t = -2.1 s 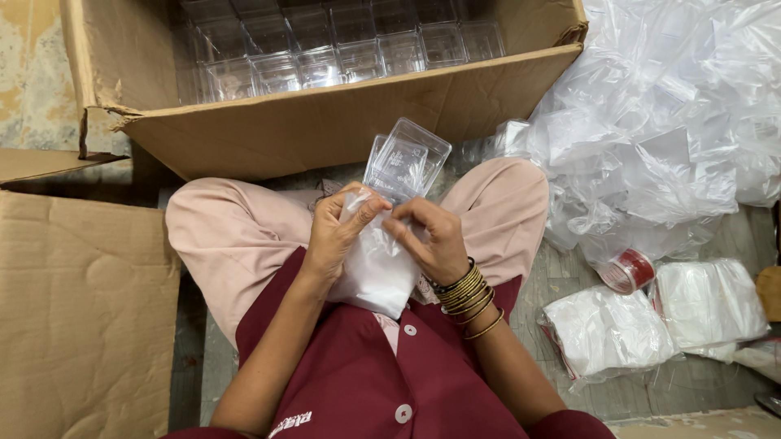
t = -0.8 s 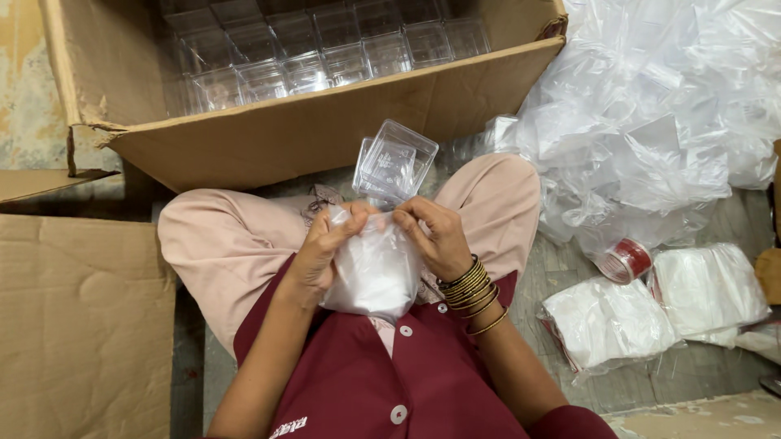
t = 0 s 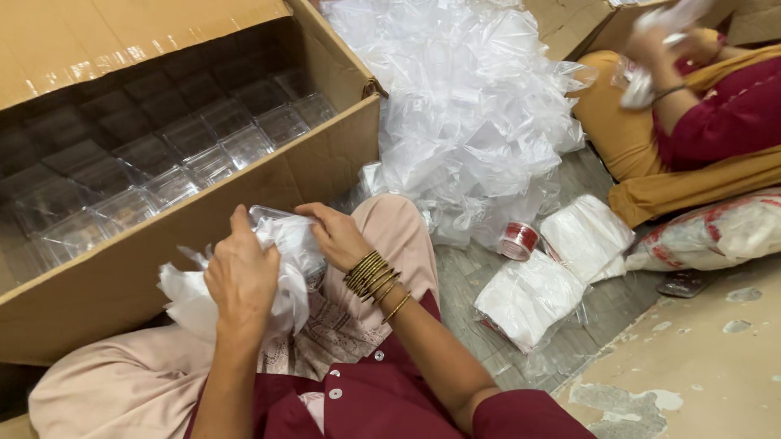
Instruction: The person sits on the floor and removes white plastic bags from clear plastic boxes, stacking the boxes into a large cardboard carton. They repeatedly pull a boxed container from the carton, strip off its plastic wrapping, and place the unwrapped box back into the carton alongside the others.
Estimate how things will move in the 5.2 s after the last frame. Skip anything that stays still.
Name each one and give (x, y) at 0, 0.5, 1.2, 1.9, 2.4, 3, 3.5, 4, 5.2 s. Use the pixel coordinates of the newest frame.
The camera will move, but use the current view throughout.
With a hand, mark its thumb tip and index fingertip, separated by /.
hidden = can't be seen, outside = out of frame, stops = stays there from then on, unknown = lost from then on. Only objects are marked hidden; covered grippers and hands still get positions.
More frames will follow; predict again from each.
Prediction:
bundle of white plastic bags: (210, 299) (257, 319) (304, 338) (302, 318) (299, 320) (303, 326) (279, 324) (239, 316) (291, 328)
clear plastic box: (283, 238) (270, 264) (329, 310) hidden hidden hidden hidden hidden hidden
clear plastic box: (270, 240) (270, 240) (270, 240) (270, 240) (270, 240) (270, 240) (270, 240) (282, 251) (398, 116)
thin translucent plastic bag: (281, 256) (266, 274) (325, 298) hidden hidden hidden hidden hidden hidden
thin translucent plastic bag: hidden hidden hidden hidden (297, 302) (301, 304) (297, 291) (287, 270) (400, 117)
left hand: (270, 242)/(240, 206) (234, 242)/(244, 245) (290, 265)/(300, 266) (263, 255)/(281, 261) (277, 263)/(277, 269) (277, 278)/(280, 279) (276, 268)/(269, 250) (293, 242)/(269, 225) (248, 262)/(278, 277)
right hand: (311, 221)/(300, 207) (295, 247)/(273, 229) (360, 236)/(355, 240) (334, 227)/(329, 186) (298, 272)/(308, 272) (309, 254)/(309, 268) (327, 271)/(325, 250) (317, 269)/(318, 250) (452, 120)/(443, 122)

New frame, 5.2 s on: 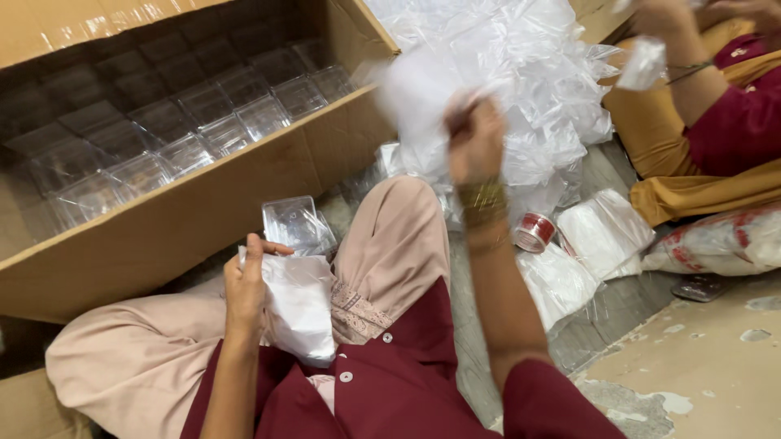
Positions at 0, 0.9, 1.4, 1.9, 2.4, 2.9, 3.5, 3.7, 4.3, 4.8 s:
bundle of white plastic bags: (297, 307) (309, 300) (310, 302) (311, 317) (262, 286) (287, 289) (308, 310) (305, 306) (303, 304) (300, 300)
clear plastic box: (293, 226) (293, 226) (293, 226) (293, 226) (293, 226) (292, 234) (309, 287) (309, 283) (432, 110) hidden
thin translucent plastic bag: hidden (309, 277) (304, 281) (310, 281) (312, 257) (298, 252) (312, 288) (310, 284) (435, 115) (436, 143)
left hand: (256, 239)/(286, 256) (281, 242)/(285, 238) (285, 242)/(287, 246) (284, 263)/(295, 268) (301, 227)/(284, 198) (282, 212)/(272, 211) (287, 250)/(292, 251) (288, 258)/(295, 254) (278, 252)/(286, 244) (265, 245)/(278, 247)
right hand: (475, 104)/(466, 106) (311, 228)/(311, 235) (302, 250)/(306, 248) (339, 221)/(334, 232) (338, 246)/(339, 220) (326, 230)/(319, 222) (332, 251)/(319, 246) (332, 258)/(317, 241) (458, 124)/(455, 127) (410, 146)/(424, 122)

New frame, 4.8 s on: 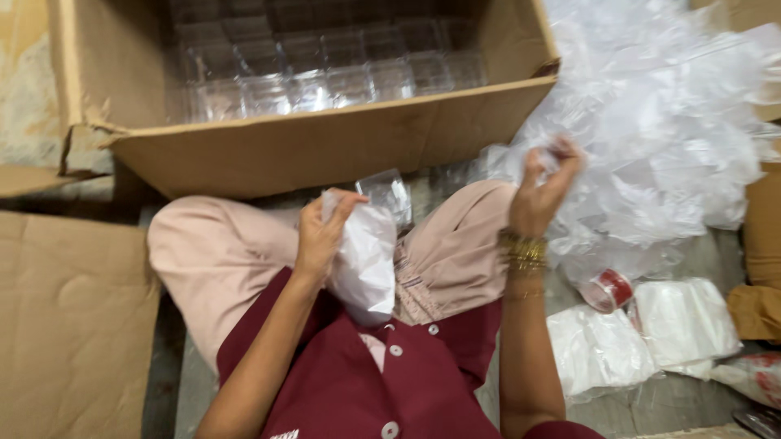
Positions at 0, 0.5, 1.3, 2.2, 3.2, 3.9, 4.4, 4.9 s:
bundle of white plastic bags: (364, 262) (369, 266) (358, 279) (358, 277) (340, 263) (328, 249) (337, 265) (334, 267)
clear plastic box: (383, 196) (383, 196) (383, 196) (383, 196) (376, 195) (346, 209) (347, 236) (434, 232)
thin translucent plastic bag: hidden (376, 247) (365, 256) (365, 256) (366, 215) (339, 222) (345, 242) (432, 232)
left hand: (353, 199)/(362, 205) (365, 211)/(367, 210) (362, 218)/(360, 217) (358, 216)/(357, 218) (361, 196)/(360, 173) (336, 176)/(335, 180) (337, 196)/(334, 204) (328, 202)/(340, 221)
right hand: (523, 157)/(548, 139) (392, 209)/(391, 218) (377, 222)/(378, 223) (383, 217)/(381, 220) (393, 206)/(397, 193) (372, 202)/(369, 178) (361, 214)/(354, 200) (463, 199)/(457, 187)

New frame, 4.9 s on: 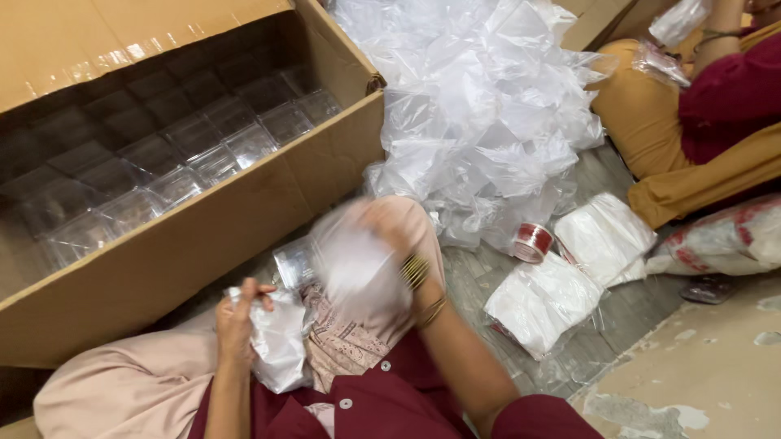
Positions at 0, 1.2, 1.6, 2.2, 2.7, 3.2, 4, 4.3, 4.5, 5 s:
bundle of white plastic bags: (278, 341) (299, 321) (290, 337) (290, 342) (291, 341) (280, 346) (289, 332) (289, 347) (291, 343) (297, 343)
thin translucent plastic bag: hidden hidden hidden hidden hidden hidden (291, 303) (304, 304) (299, 295) (304, 288)
left hand: (242, 282)/(265, 294) (248, 279)/(263, 278) (259, 285)/(264, 286) (255, 284)/(258, 283) (259, 290)/(261, 285) (251, 289)/(250, 286) (272, 278)/(271, 272) (281, 287)/(286, 280) (285, 267)/(281, 255) (281, 260)/(270, 246)
right hand: (369, 219)/(360, 212) (285, 263)/(293, 269) (277, 277)/(286, 278) (278, 277)/(285, 283) (275, 280)/(277, 279) (261, 285)/(262, 287) (288, 268)/(291, 259) (300, 240)/(299, 240) (309, 259)/(305, 232) (315, 255)/(311, 228)

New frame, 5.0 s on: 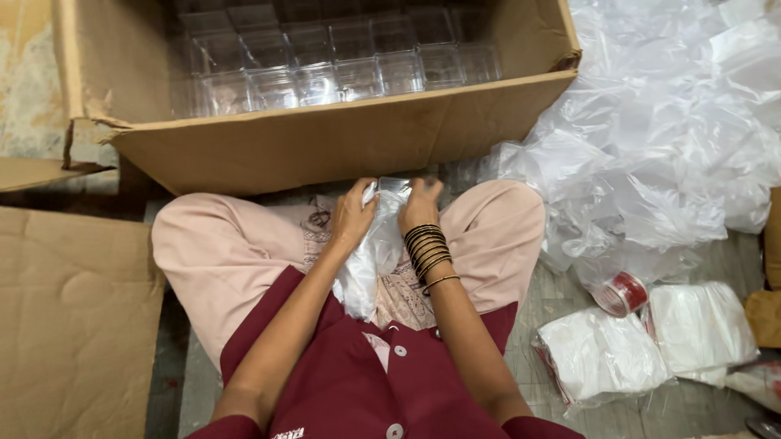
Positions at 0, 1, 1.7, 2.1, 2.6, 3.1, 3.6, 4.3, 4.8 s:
bundle of white plastic bags: (360, 271) (350, 265) (357, 266) (343, 280) (351, 259) (346, 269) stops
clear plastic box: (392, 201) (368, 206) (360, 213) (361, 227) (363, 203) (356, 211) (350, 208) (353, 206) (353, 217)
thin translucent plastic bag: (386, 226) (365, 213) (357, 211) (363, 239) (359, 208) (356, 218) (350, 211) (353, 208) (354, 217)
left hand: (380, 191)/(375, 173) (351, 190)/(343, 181) (348, 178)/(353, 182) (351, 225)/(354, 222) (342, 187)/(340, 182) (348, 191)/(354, 192) (349, 201)/(355, 193) (347, 205)/(357, 200) (353, 189)/(363, 193)
right hand: (408, 201)/(416, 175) (381, 192)/(382, 173) (370, 201)/(374, 164) (358, 219)/(356, 177) (377, 197)/(381, 165) (373, 205)/(369, 167) (377, 202)/(372, 168) (372, 201)/(372, 181) (371, 196)/(360, 186)

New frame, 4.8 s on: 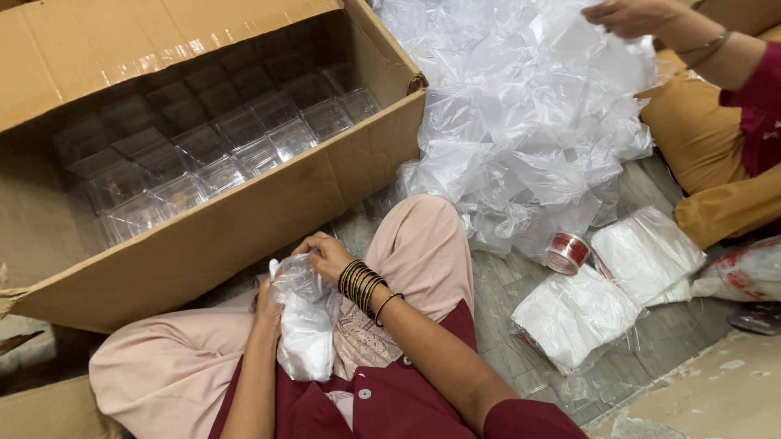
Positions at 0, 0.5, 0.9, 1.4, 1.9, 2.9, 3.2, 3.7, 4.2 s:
bundle of white plastic bags: (305, 338) (301, 334) (299, 336) (266, 340) (303, 332) (312, 348) (317, 336) (311, 329) (288, 326)
clear plastic box: (300, 284) (286, 296) (354, 220) hidden hidden hidden hidden hidden hidden
thin translucent plastic bag: (300, 284) (285, 294) (351, 214) hidden hidden hidden hidden hidden hidden
clear plastic box: hidden hidden hidden hidden hidden (245, 159) (222, 158) (157, 169) (157, 169)
large open cardboard carton: (201, 140) (201, 140) (201, 140) (182, 160) (172, 162) (194, 185) (184, 184) (172, 125) (163, 123)
left hand: (289, 259)/(301, 259) (278, 257)/(291, 261) (292, 261)/(297, 282) (267, 268)/(266, 271) (293, 276)/(288, 267) (299, 272)/(301, 267) (304, 269)/(294, 258) (305, 272)/(305, 255) (297, 274)/(298, 253)
right hand: (310, 258)/(296, 253) (299, 277)/(292, 277) (411, 201)/(406, 208) (533, 66)/(551, 49) (274, 110)/(279, 99) (273, 125)/(290, 119) (252, 156)/(264, 149) (212, 255)/(164, 244) (207, 260)/(172, 237)

